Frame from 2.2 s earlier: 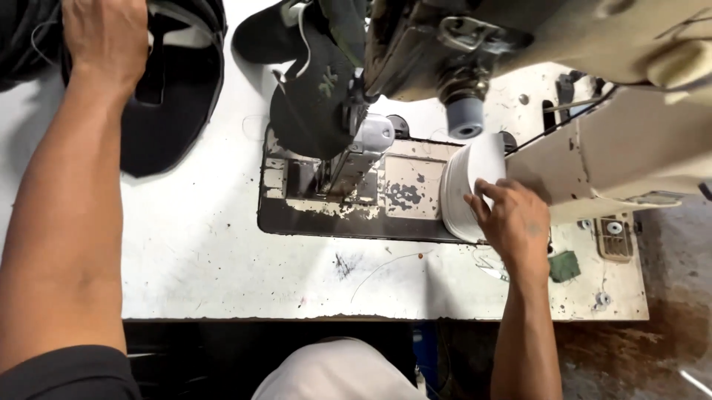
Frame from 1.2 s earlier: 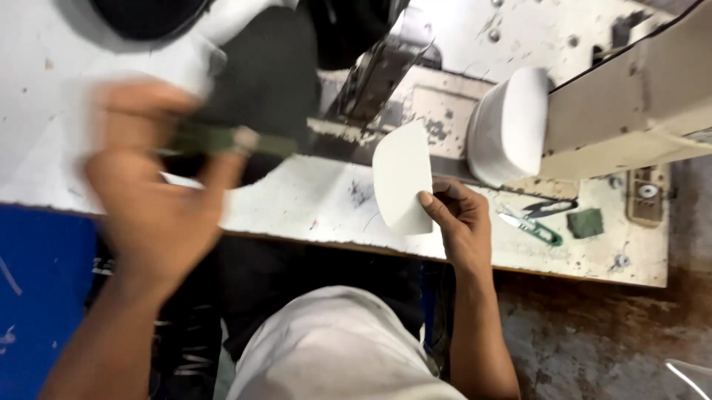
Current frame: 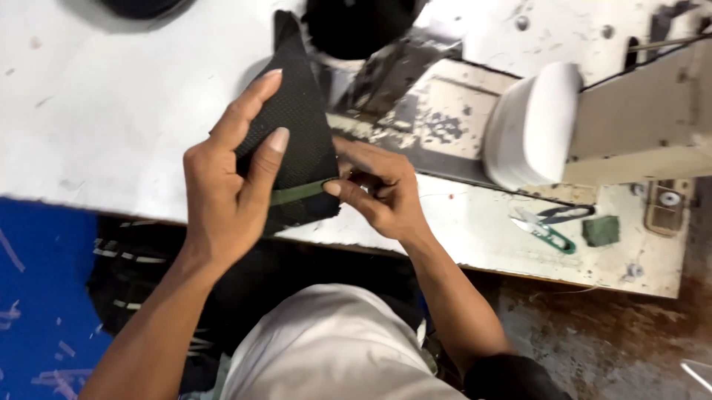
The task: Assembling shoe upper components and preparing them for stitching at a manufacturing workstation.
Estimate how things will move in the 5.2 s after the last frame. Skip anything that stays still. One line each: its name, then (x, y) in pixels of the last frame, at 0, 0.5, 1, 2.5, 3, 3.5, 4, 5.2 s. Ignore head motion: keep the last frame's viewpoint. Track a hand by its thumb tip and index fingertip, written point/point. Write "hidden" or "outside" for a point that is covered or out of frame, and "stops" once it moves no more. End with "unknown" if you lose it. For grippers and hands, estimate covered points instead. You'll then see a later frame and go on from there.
black shoe upper with green trim: (291, 139) (388, 98) (360, 41) outside stops
black shoe upper with green trim: (139, 7) (139, 7) (139, 7) outside outside (267, 142) (241, 150) (350, 137)
white heel stiffener piece: (551, 120) (551, 120) (551, 120) (551, 120) (585, 110) (418, 195) (288, 156) hidden
left hand: (286, 137)/(269, 83) (388, 71)/(381, 16) (357, 112)/(357, 13) outside (178, 32)/(173, 37) (284, 243)/(291, 224) (229, 220)/(222, 192) (376, 109)/(367, 63)
right hand: (331, 187)/(332, 139) (428, 156)/(431, 98) (396, 105)/(431, 91) (523, 145)/(558, 126) (546, 154)/(576, 124) (409, 240)/(432, 182) (321, 183)/(320, 172) (404, 174)/(407, 113)

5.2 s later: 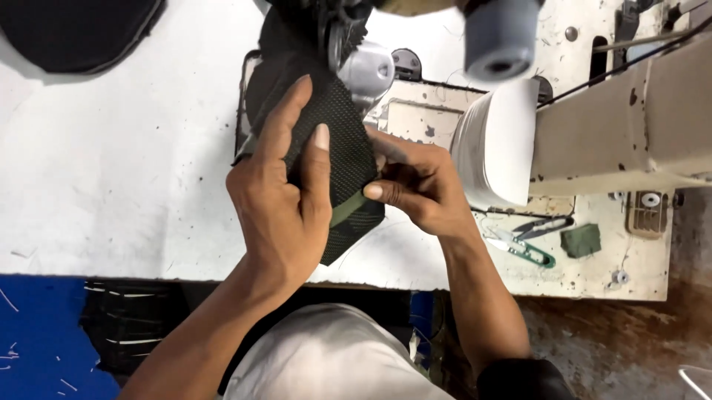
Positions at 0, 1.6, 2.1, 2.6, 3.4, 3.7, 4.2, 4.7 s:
black shoe upper with green trim: (323, 150) (310, 52) (303, 50) stops
black shoe upper with green trim: (78, 28) (78, 28) hidden hidden (128, 150) (176, 172) (204, 187) (299, 138)
white heel stiffener piece: (510, 142) (510, 142) (510, 142) (525, 125) (318, 245) (151, 193) (159, 216) hidden
left hand: (316, 135)/(301, 89) outside unknown
right hand: (365, 193)/(362, 130) outside (500, 166)/(539, 138) (494, 164)/(514, 140) (357, 249)/(359, 234) (211, 212)/(209, 195) (218, 260)/(207, 216) (362, 190)/(360, 129)

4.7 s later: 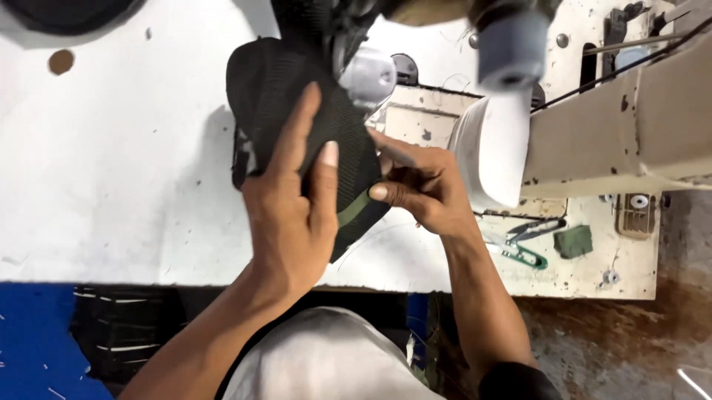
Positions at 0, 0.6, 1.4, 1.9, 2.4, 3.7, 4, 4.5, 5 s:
black shoe upper with green trim: (306, 139) (280, 110) (314, 47) (332, 24) (345, 21) stops
black shoe upper with green trim: (72, 13) (72, 13) (72, 13) (72, 13) outside (183, 189) (179, 200) (198, 213) (251, 194)
white heel stiffener piece: (504, 150) (504, 150) (504, 150) (504, 150) (514, 144) (362, 267) (211, 201) (187, 221) hidden
left hand: (324, 151)/(308, 97) (281, 164)/(270, 80) (320, 24)/outside (329, 7)/outside outside (198, 248)/(172, 233) (161, 254)/(165, 229) (183, 247)/(165, 247) (247, 211)/(240, 166)
right hand: (372, 192)/(373, 133) (341, 156)/(372, 140) outside (598, 183)/(619, 176) (496, 173)/(511, 159) (387, 252)/(392, 234) (273, 201)/(276, 189) (252, 254)/(242, 240) (304, 234)/(300, 184)

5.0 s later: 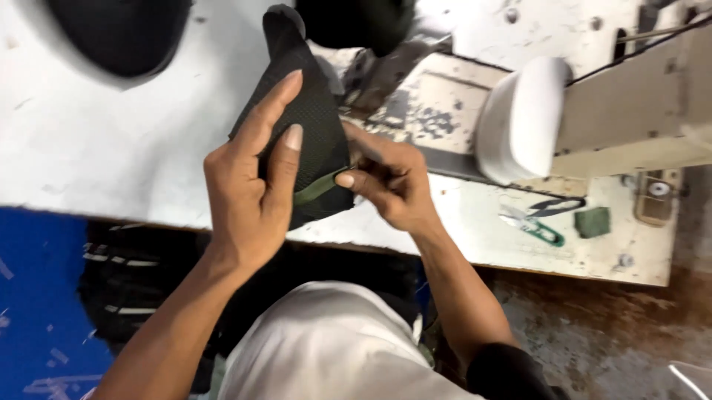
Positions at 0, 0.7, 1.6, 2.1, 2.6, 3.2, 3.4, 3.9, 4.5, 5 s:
black shoe upper with green trim: (298, 128) (367, 62) outside (377, 1) (352, 38) stops
black shoe upper with green trim: (117, 31) (117, 31) (117, 31) (117, 31) outside (167, 116) (151, 116) (164, 114) (194, 142) (222, 155)
white heel stiffener piece: (537, 117) (537, 117) (537, 117) (537, 117) (555, 107) (586, 150) (549, 165) (363, 204) (229, 124) (246, 130)
left hand: (302, 132)/(300, 84) outside outside outside (92, 15)/outside (77, 153)/(115, 152) (240, 160)/(209, 107) (144, 169)/(100, 143) (206, 205)/(197, 186) (216, 193)/(176, 175)
right hand: (343, 176)/(344, 122) (399, 134)/(421, 93) unknown

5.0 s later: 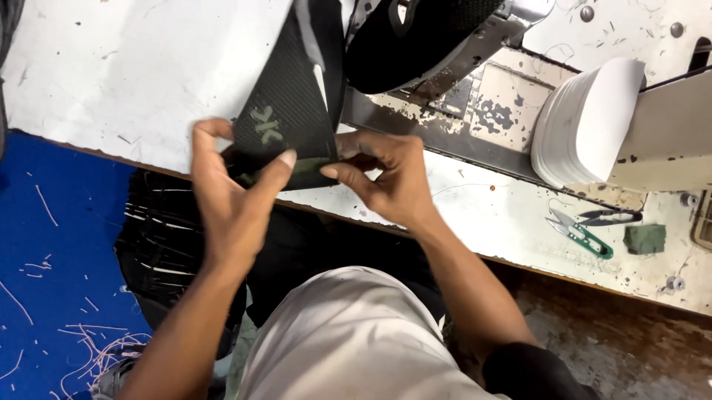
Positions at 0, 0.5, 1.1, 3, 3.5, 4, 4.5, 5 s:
black shoe upper with green trim: (289, 111) (408, 88) (422, 35) outside stops
stack of black shoe uppers: hidden hidden hidden outside (19, 0) (75, 24) (72, 23) (58, 30)
white heel stiffener piece: (609, 119) (609, 119) (609, 119) (609, 119) (592, 96) (609, 125) (506, 134) (479, 153)
left hand: (282, 147)/(243, 126) (425, 81)/(425, 18) outside outside outside (8, 5)/outside outside (52, 54)/outside
right hand: (328, 170)/(324, 147) (433, 144)/(452, 78) (433, 121)/(456, 77) (573, 126)/(627, 108) (556, 140)/(572, 130) (552, 183)/(652, 136) (481, 187)/(525, 133) (474, 192)/(502, 148)

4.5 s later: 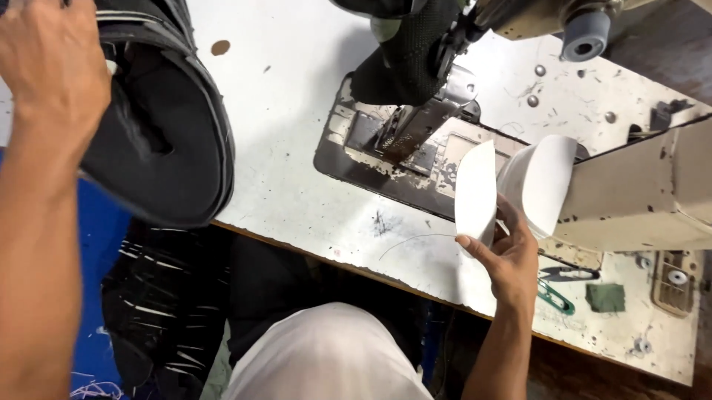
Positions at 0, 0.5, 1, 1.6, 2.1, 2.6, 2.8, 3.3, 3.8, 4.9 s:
black shoe upper with green trim: hidden hidden hidden (156, 144) (146, 163) (322, 136) (312, 140) (292, 161) (307, 162) (409, 123)
stack of black shoe uppers: (139, 106) (130, 111) (124, 126) (167, 124) stops
white heel stiffener piece: (476, 196) (452, 208) (418, 208) (412, 217) (426, 229) (506, 218) (478, 209) (326, 141) (334, 137) hidden
left hand: (70, 55)/(73, 34) (110, 122)/(87, 78) (118, 123)/(99, 79) (72, 69)/(80, 58) (101, 92)/(88, 74) (304, 234)/(307, 225) (299, 217)/(311, 196) (285, 193)/(285, 171) (303, 180)/(277, 170) (416, 72)/(414, 33)
right hand: (457, 241)/(495, 195) (453, 245)/(478, 207) (431, 245)/(446, 203) (423, 254)/(436, 215) (428, 260)/(442, 219) (493, 234)/(501, 223) (464, 225)/(471, 209) (348, 169)/(351, 161) (334, 214)/(337, 196) (424, 177)/(444, 146)

